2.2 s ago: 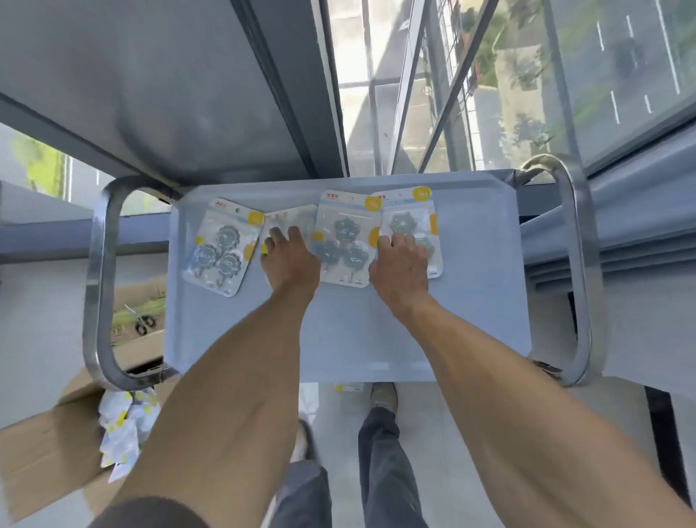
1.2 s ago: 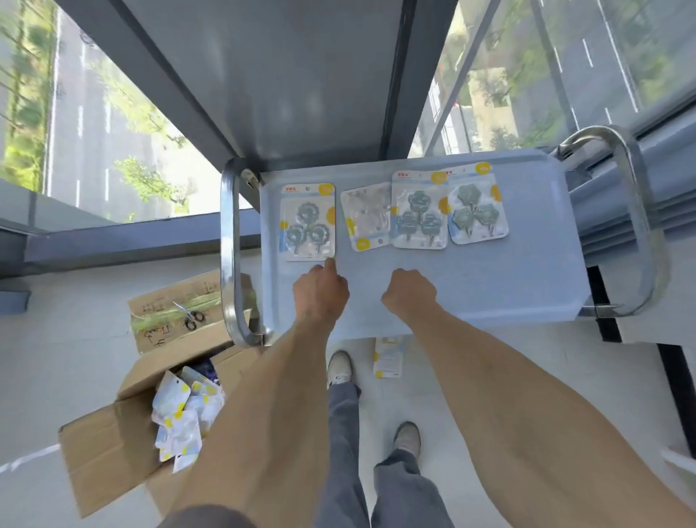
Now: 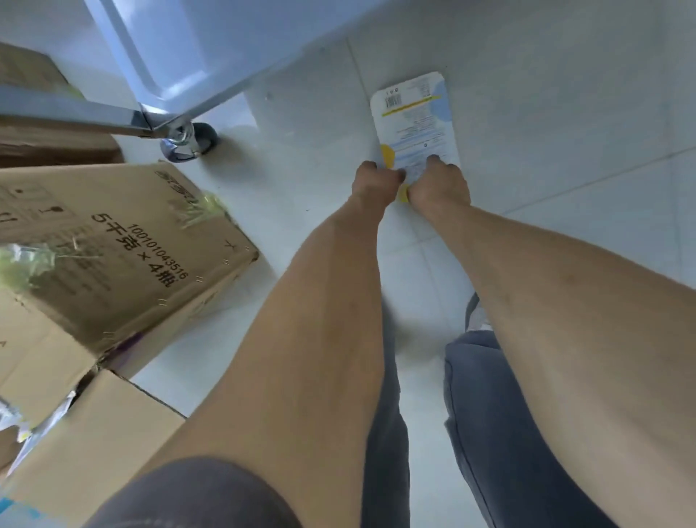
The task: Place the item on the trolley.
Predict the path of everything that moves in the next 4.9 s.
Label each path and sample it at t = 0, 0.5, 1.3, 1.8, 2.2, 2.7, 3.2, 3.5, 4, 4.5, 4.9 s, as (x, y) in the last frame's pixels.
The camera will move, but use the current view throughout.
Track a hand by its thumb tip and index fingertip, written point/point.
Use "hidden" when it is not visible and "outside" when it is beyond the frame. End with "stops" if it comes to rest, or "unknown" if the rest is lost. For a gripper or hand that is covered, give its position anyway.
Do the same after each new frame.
pack of green hexagonal hooks: (415, 133) (514, 221) hidden hidden hidden hidden hidden hidden hidden hidden hidden
left hand: (401, 179)/(391, 180) (458, 265)/(443, 291) unknown
right hand: (413, 178)/(429, 167) (585, 73)/(549, 160) unknown

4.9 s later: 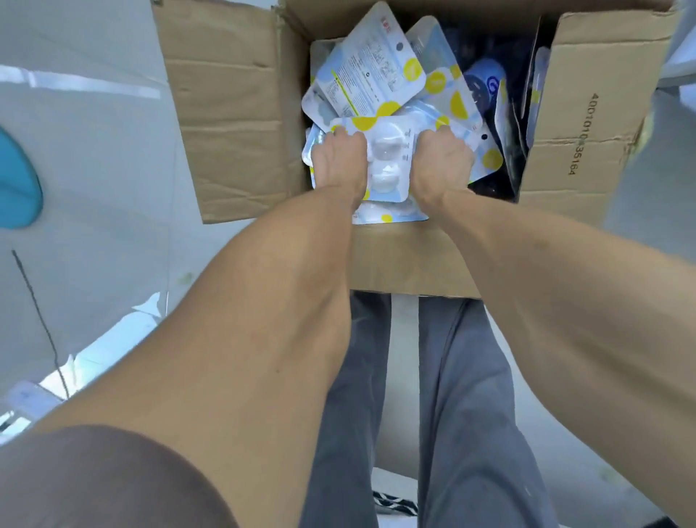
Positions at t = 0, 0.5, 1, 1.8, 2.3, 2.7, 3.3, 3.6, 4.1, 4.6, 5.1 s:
pack of white oval hooks: (370, 159) outside hidden hidden hidden hidden hidden hidden hidden hidden hidden
pack of white hooks: (440, 142) outside hidden hidden hidden hidden hidden hidden hidden hidden hidden
pack of white oval hooks: (370, 65) (370, 65) (370, 65) (370, 65) (370, 65) (370, 65) (374, 64) (374, 52) (334, 97) (330, 119) (346, 107)
pack of white hooks: hidden hidden hidden hidden hidden (532, 154) (435, 119) (448, 117) (448, 126) stops
left hand: (344, 158)/(349, 149) outside unknown
right hand: (438, 158)/(431, 150) outside unknown

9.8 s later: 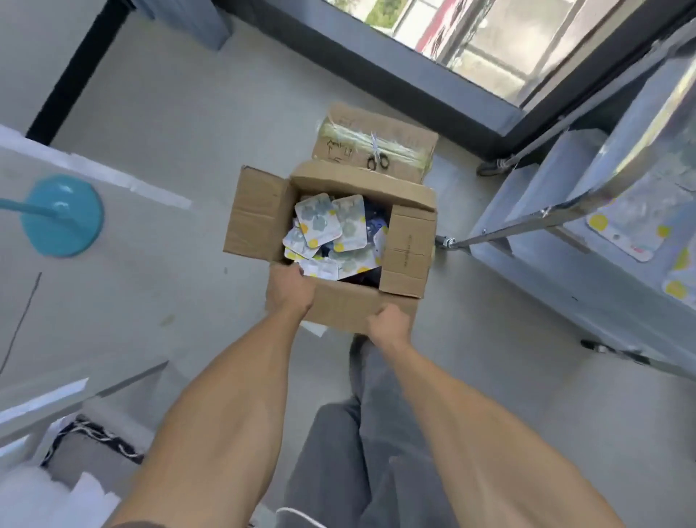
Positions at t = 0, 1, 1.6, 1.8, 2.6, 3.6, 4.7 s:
pack of blue flower hooks: (318, 220) (319, 213) (323, 224) (323, 247) (311, 223) outside outside
pack of white round hooks: hidden (374, 231) (372, 236) (369, 246) (357, 250) outside outside
left hand: (298, 285)/(301, 286) (331, 230)/(316, 207) (336, 250)/(325, 234) (327, 246)/(324, 243) (306, 224)/(300, 224) outside outside
right hand: (375, 321)/(375, 319) (370, 226)/(378, 240) (371, 242)/(378, 243) (360, 253)/(367, 258) (368, 249)/(367, 247) outside outside

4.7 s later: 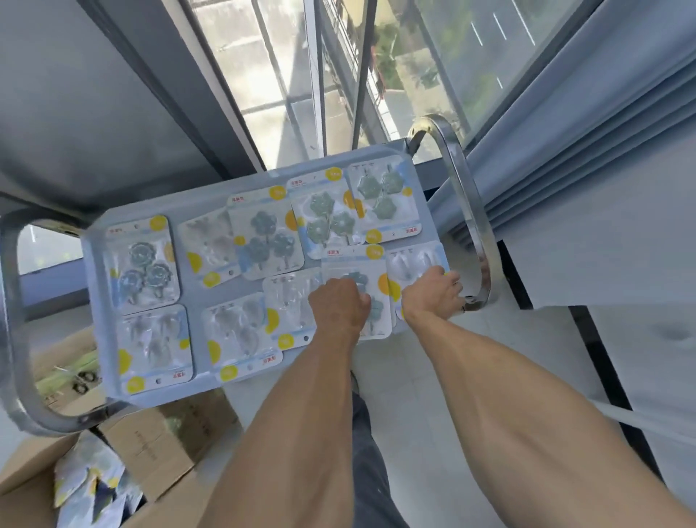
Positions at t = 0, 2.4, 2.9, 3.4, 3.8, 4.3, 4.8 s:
pack of white hooks: hidden (50, 493) outside outside (216, 343) (219, 334) (186, 360)
pack of green hexagonal hooks: hidden (99, 472) outside (108, 417) (298, 313) (298, 309) (290, 314)
left hand: (357, 290)/(348, 296) (51, 494)/(52, 490) outside outside (217, 341)/(216, 344) (212, 339)/(205, 345) outside
right hand: (425, 289)/(438, 278) (103, 472)/(110, 469) outside/(1, 526) (108, 427)/(127, 412) (305, 309)/(309, 301) (299, 297)/(309, 293) (116, 505)/(122, 511)

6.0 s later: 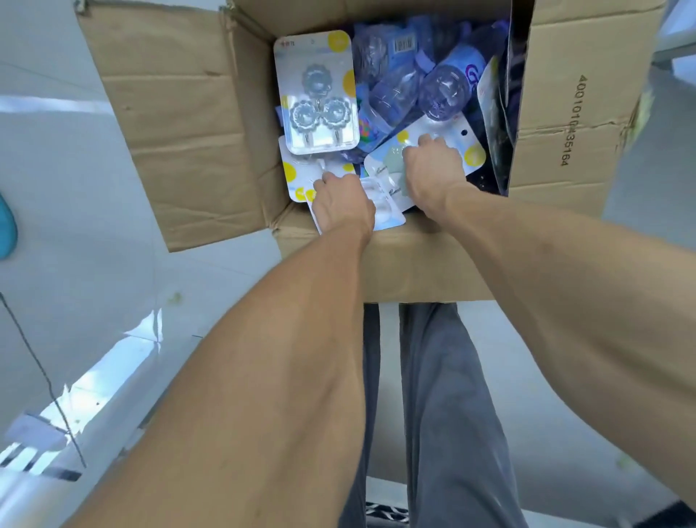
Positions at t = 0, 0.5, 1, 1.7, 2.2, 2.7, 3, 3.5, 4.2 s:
small pack of white oval hooks: (370, 205) (371, 201) (345, 186) hidden hidden hidden hidden hidden hidden
left hand: (352, 195)/(347, 189) (346, 201)/(342, 198) (321, 184)/(313, 175) unknown
right hand: (425, 173)/(417, 158) (418, 160)/(430, 161) (428, 158)/(441, 148) unknown

